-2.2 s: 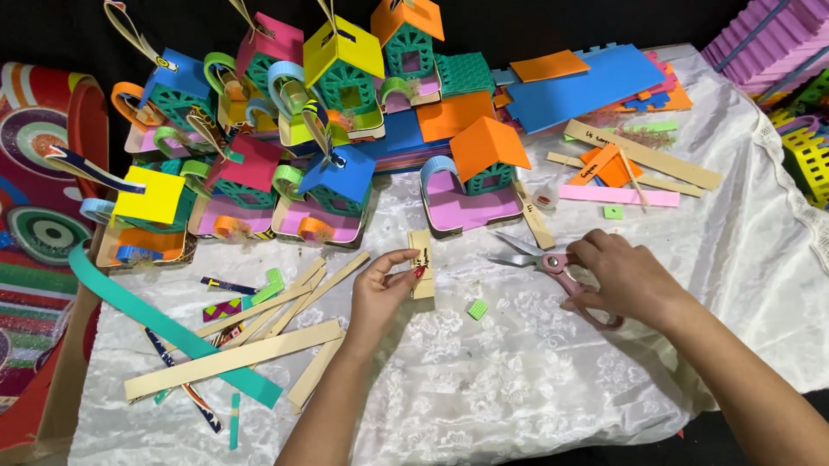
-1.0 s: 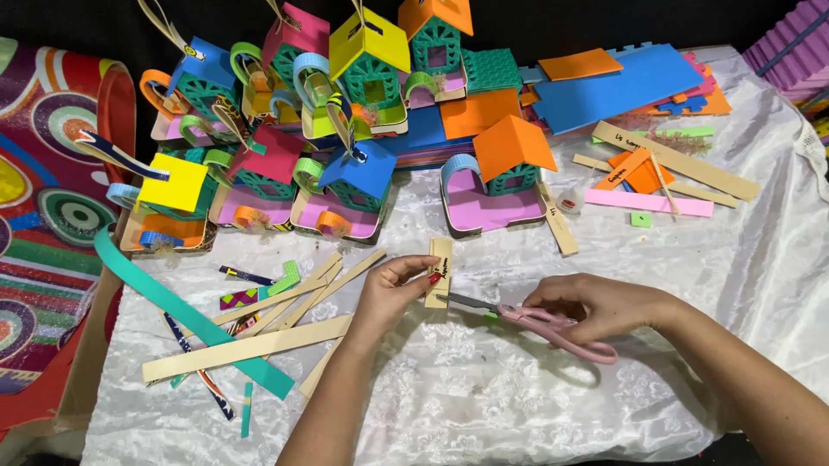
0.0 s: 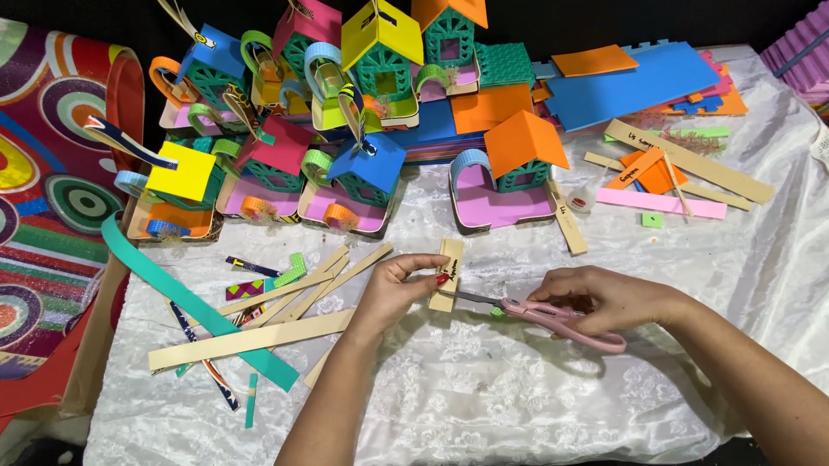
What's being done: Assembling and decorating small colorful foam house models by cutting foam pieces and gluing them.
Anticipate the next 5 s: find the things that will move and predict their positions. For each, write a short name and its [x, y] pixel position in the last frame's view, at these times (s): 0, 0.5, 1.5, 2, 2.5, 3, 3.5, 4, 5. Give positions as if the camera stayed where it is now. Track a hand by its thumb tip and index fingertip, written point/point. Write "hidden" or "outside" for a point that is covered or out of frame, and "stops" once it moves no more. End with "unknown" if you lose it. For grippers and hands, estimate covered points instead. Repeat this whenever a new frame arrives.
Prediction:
pink-handled scissors: [521, 308] [548, 291] [570, 297] [570, 295] [528, 290] [510, 284] [501, 291] [497, 287] [491, 277]
short plain beige strip: [443, 298] [435, 283] [455, 288] [443, 255] [434, 242] [423, 241] [440, 249] [442, 250] [436, 257]
small beige template with writing: [449, 264] [437, 251] [652, 191] stops
left hand: [448, 284]/[445, 258] [430, 271]/[431, 245] [446, 286]/[433, 225] [433, 266]/[436, 241] [428, 256]/[424, 246] [417, 251]/[411, 241] [432, 261]/[426, 250] [432, 263]/[428, 252] [440, 261]/[432, 251]
right hand: [555, 338]/[531, 306] [578, 321]/[553, 294] [625, 270]/[632, 248] [612, 325]/[603, 289] [563, 333]/[540, 310] [529, 359]/[515, 280] [525, 363]/[504, 284] [526, 361]/[501, 283] [517, 336]/[500, 284]

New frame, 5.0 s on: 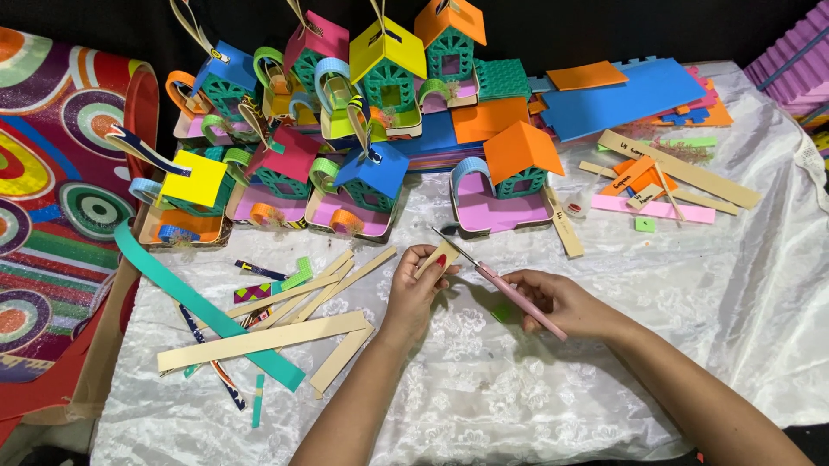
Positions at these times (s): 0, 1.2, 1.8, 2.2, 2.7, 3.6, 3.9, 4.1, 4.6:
pink-handled scissors: [492, 277] [612, 282] [574, 277] [559, 293] [516, 303] stops
short plain beige strip: [439, 258] hidden [471, 276] [474, 266] [452, 240] [465, 243] [466, 244] stops
left hand: [443, 261]/[436, 252] [373, 282]/[369, 271] [464, 269]/[471, 255] [478, 275]/[468, 252] [454, 246]/[440, 241] [463, 252]/[450, 249] [464, 252]/[451, 249] [464, 252]/[451, 249] [469, 257]/[457, 254]
right hand: [518, 332]/[501, 284] [503, 222]/[502, 223] [607, 313]/[616, 283] [593, 342]/[563, 302] [525, 357]/[516, 295] [529, 363]/[515, 293] [528, 361]/[516, 292] [527, 358]/[518, 293] [526, 354]/[519, 297]

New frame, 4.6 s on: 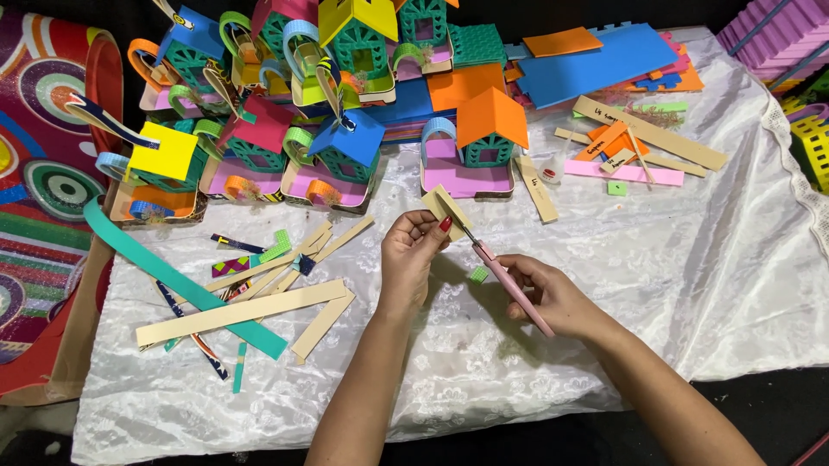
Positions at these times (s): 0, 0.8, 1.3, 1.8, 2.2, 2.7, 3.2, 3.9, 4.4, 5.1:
pink-handled scissors: [491, 263] [486, 267] [481, 269] [489, 267] [558, 228] [566, 229] stops
short plain beige strip: [446, 212] [447, 224] [447, 224] [443, 224] [390, 211] [408, 223] [375, 234] [446, 217] [461, 220] [459, 258]
small green foam square: [479, 274] [479, 274] [479, 274] [479, 274] [479, 274] [479, 274] [474, 255] [467, 226] [467, 227] [509, 287]
thin beige offcut with navy patterned back: hidden hidden hidden hidden [428, 227] [436, 233] [330, 226] [339, 234] stops
left hand: [446, 220]/[434, 218] [440, 221]/[437, 225] [443, 223]/[439, 228] [449, 227]/[442, 232] [389, 213]/[380, 212] [407, 227]/[404, 220] [376, 239]/[356, 231] [438, 228]/[429, 222] [463, 237]/[455, 216] [469, 250]/[460, 235]
right hand: [501, 311]/[495, 259] [495, 316]/[487, 270] [487, 317]/[481, 274] [491, 317]/[489, 277] [594, 261]/[588, 225] [439, 236]/[445, 227] [367, 245]/[350, 226] [472, 234]/[470, 219] [475, 233]/[469, 218] [481, 238]/[472, 221]

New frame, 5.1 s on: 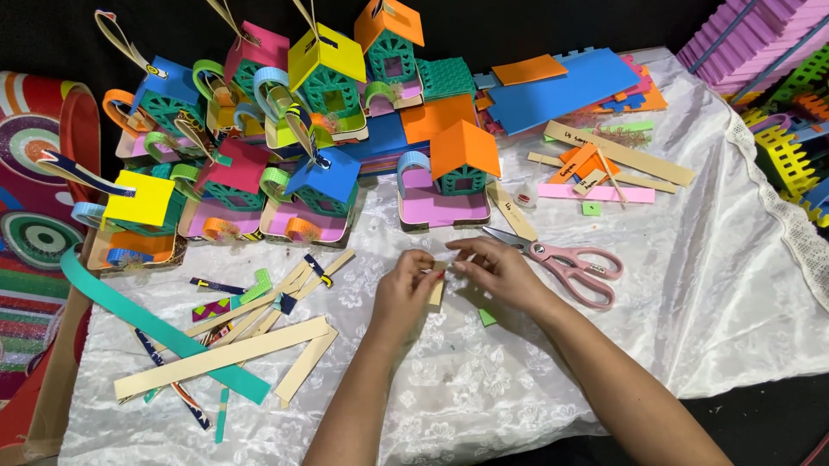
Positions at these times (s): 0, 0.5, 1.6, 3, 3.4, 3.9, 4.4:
short plain beige strip: [437, 290] [447, 263] [453, 273] [458, 278] [452, 286] stops
small green foam square: [488, 316] [488, 316] [462, 292] [459, 296] [459, 296] [459, 296] [455, 289]
left hand: [446, 282]/[436, 267] [440, 275]/[442, 262] [437, 285]/[441, 275] [441, 290]/[449, 280] [442, 307]/[443, 296] [459, 316]/[451, 289] [451, 300]/[450, 284]
right hand: [457, 269]/[448, 252] [460, 264]/[457, 257] [469, 288]/[464, 282] [472, 283]/[472, 268] [463, 280]/[457, 270] [469, 285]/[465, 279] [467, 289]/[462, 282]

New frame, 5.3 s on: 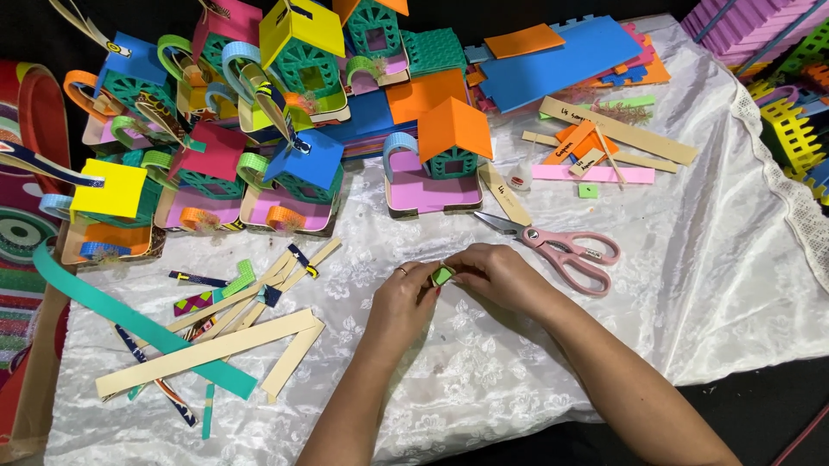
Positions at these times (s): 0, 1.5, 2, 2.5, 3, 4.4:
left hand: [435, 292]/[439, 264] [433, 290]/[435, 266] [434, 291]/[434, 267] [428, 291]/[435, 268] [433, 287]/[441, 284] [439, 283]/[437, 263]
right hand: [453, 278]/[447, 265] [448, 282]/[444, 264] [453, 282]/[445, 266] [453, 281]/[447, 265] [452, 278]/[445, 267] [463, 252]/[458, 238]

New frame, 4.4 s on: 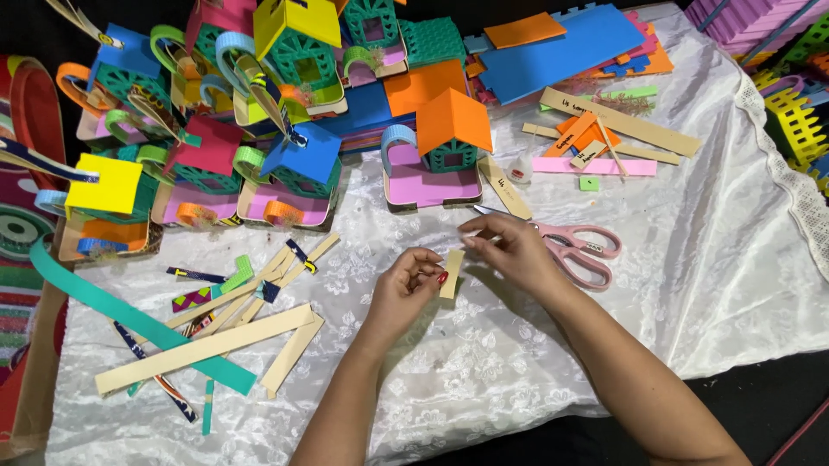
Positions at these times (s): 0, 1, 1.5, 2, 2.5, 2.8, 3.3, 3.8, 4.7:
pink-handled scissors: [547, 234] [518, 261] [462, 290] [460, 284] [465, 174] [451, 217] [463, 205] stops
short plain beige strip: [452, 273] [418, 238] [407, 223] [410, 212] [409, 141] [397, 155] [420, 125] stops
left hand: [440, 279]/[438, 258] [422, 264]/[410, 235] [409, 250]/[393, 225] [416, 237]/[393, 214] [409, 154]/[396, 149] [403, 177]/[390, 165] [424, 151]/[402, 131] stops
right hand: [464, 247]/[459, 233] [549, 313]/[522, 278] [488, 365]/[458, 289] [479, 353]/[460, 283] [459, 206]/[468, 176] [444, 250]/[442, 216] [456, 243]/[449, 210] [464, 244]/[454, 210] [465, 242]/[454, 208]

